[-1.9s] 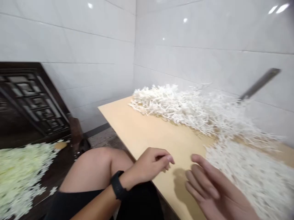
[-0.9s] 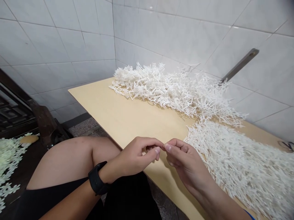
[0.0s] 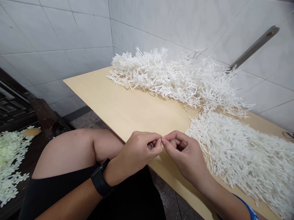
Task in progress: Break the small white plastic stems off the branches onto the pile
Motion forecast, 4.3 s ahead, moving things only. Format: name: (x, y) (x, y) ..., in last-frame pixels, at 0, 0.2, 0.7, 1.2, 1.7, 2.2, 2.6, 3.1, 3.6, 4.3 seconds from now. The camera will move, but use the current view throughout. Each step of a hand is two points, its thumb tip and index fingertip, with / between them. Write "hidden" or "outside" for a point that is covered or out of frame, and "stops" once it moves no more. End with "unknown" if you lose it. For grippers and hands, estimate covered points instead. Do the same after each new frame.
left hand: (159, 142)/(162, 151) (159, 143)/(163, 149) (163, 142)/(164, 148) (163, 141)/(164, 145) (167, 141)/(171, 145) (160, 141)/(160, 145) (159, 143)/(154, 153) (160, 135)/(160, 144) (134, 88)/(132, 82) (146, 113)/(147, 113)
right hand: (162, 141)/(164, 147) (162, 141)/(164, 146) (162, 139)/(164, 144) (164, 138)/(163, 138) (170, 138)/(170, 143) (163, 137)/(160, 142) (163, 140)/(160, 143) (164, 137)/(157, 134) (157, 142)/(146, 142) (162, 138)/(154, 129)

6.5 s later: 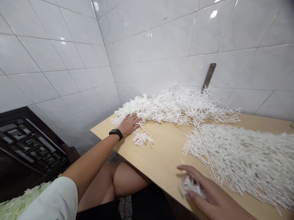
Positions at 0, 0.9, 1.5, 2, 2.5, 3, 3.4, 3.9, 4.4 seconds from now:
white plastic branch sprig: (192, 186) (166, 150) (157, 155) (161, 167) (165, 181) (166, 174) (162, 177) (161, 172) (168, 170)
left hand: (140, 125)/(142, 120) (161, 148)/(163, 145) (158, 147)/(159, 143) (164, 158)/(168, 155) (162, 163)/(162, 163) (159, 162)/(158, 163) (157, 162)/(159, 162) (156, 157)/(158, 159) (167, 153)/(165, 156)
right hand: (183, 181)/(175, 161) (166, 149)/(163, 147) (167, 152)/(164, 149) (167, 155)/(167, 160) (171, 160)/(174, 164) (170, 160)/(174, 163) (170, 159)/(174, 162) (169, 158)/(173, 161) (174, 158)/(180, 164)

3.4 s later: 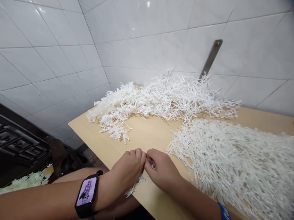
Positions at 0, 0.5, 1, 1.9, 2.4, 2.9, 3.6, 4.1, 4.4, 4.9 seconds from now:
white plastic branch sprig: (137, 183) (137, 177) (143, 175) (139, 165) (139, 172) (137, 162) (138, 175) (134, 170) (136, 174) (133, 171)
left hand: (135, 164)/(138, 163) (136, 157)/(138, 159) (147, 155)/(145, 158) (140, 154)/(141, 152) (142, 163)/(141, 164) (137, 153)/(136, 159) (141, 162)/(142, 167) (137, 154)/(137, 157) (140, 159)/(140, 162) (133, 149)/(132, 156)
right hand: (149, 162)/(152, 167) (148, 161)/(151, 165) (152, 163)/(157, 171) (154, 155)/(153, 160) (141, 163)/(142, 167) (156, 158)/(159, 167) (139, 164)/(148, 174) (159, 150)/(153, 148) (137, 165)/(140, 168) (146, 163)/(150, 170)

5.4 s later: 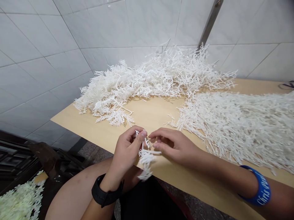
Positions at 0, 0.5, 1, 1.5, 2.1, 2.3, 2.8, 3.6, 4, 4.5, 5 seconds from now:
white plastic branch sprig: (146, 155) (124, 148) (142, 148) (144, 145) (159, 126) (156, 128) (157, 137) (171, 146) (169, 157) (172, 153) (169, 158)
left hand: (147, 132)/(146, 138) (134, 126)/(134, 135) (138, 127)/(136, 131) (143, 131)/(142, 134) (150, 135)/(149, 129) (142, 129)/(144, 124) (150, 131)/(145, 142) (167, 125)/(175, 125) (175, 132)/(186, 133) (166, 127)/(170, 124) (174, 132)/(181, 134)
right hand: (156, 143)/(150, 140) (153, 154)/(161, 163) (159, 137)/(159, 145) (150, 152)/(151, 150) (165, 130)/(164, 133) (165, 133)/(162, 134) (161, 141)/(158, 133) (175, 143)/(179, 152) (171, 149)/(183, 158) (176, 145)/(188, 155) (170, 146)/(176, 157)

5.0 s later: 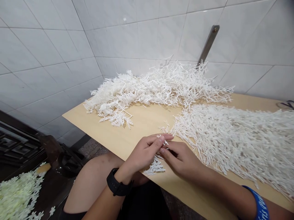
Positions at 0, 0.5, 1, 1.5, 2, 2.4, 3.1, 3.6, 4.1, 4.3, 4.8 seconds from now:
white plastic branch sprig: (158, 159) (157, 153) (161, 147) (159, 161) (158, 161) (162, 150) (164, 146) (162, 153) (168, 140) (168, 143) (171, 147)
left hand: (163, 135)/(171, 139) (157, 133)/(160, 129) (164, 138)/(166, 142) (155, 131)/(158, 134) (152, 128)/(160, 137) (155, 130)/(162, 133) (164, 138)/(172, 137) (141, 124)/(145, 127) (168, 145)/(168, 126) (165, 138)/(172, 135) (184, 163)/(173, 148)
right hand: (161, 148)/(165, 160) (165, 145)/(170, 157) (169, 140)/(167, 148) (168, 153)/(175, 166) (165, 156)/(173, 169) (170, 140)/(177, 154) (163, 142)/(163, 147) (173, 148)/(182, 164) (174, 136)/(178, 150) (172, 137)/(176, 151) (176, 138)/(183, 153)

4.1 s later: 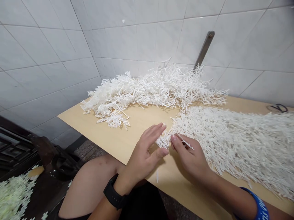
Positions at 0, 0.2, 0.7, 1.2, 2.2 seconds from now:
white plastic branch sprig: (166, 141) (167, 145) (169, 148) (161, 148) (156, 143)
left hand: (166, 146)/(166, 128) (164, 140)/(170, 136) (181, 165)/(172, 149) (148, 135)/(152, 143) (152, 133)/(147, 151)
right hand: (172, 137)/(176, 152) (170, 139)/(174, 153) (174, 140)/(181, 155) (171, 151)/(180, 168) (173, 141)/(181, 160)

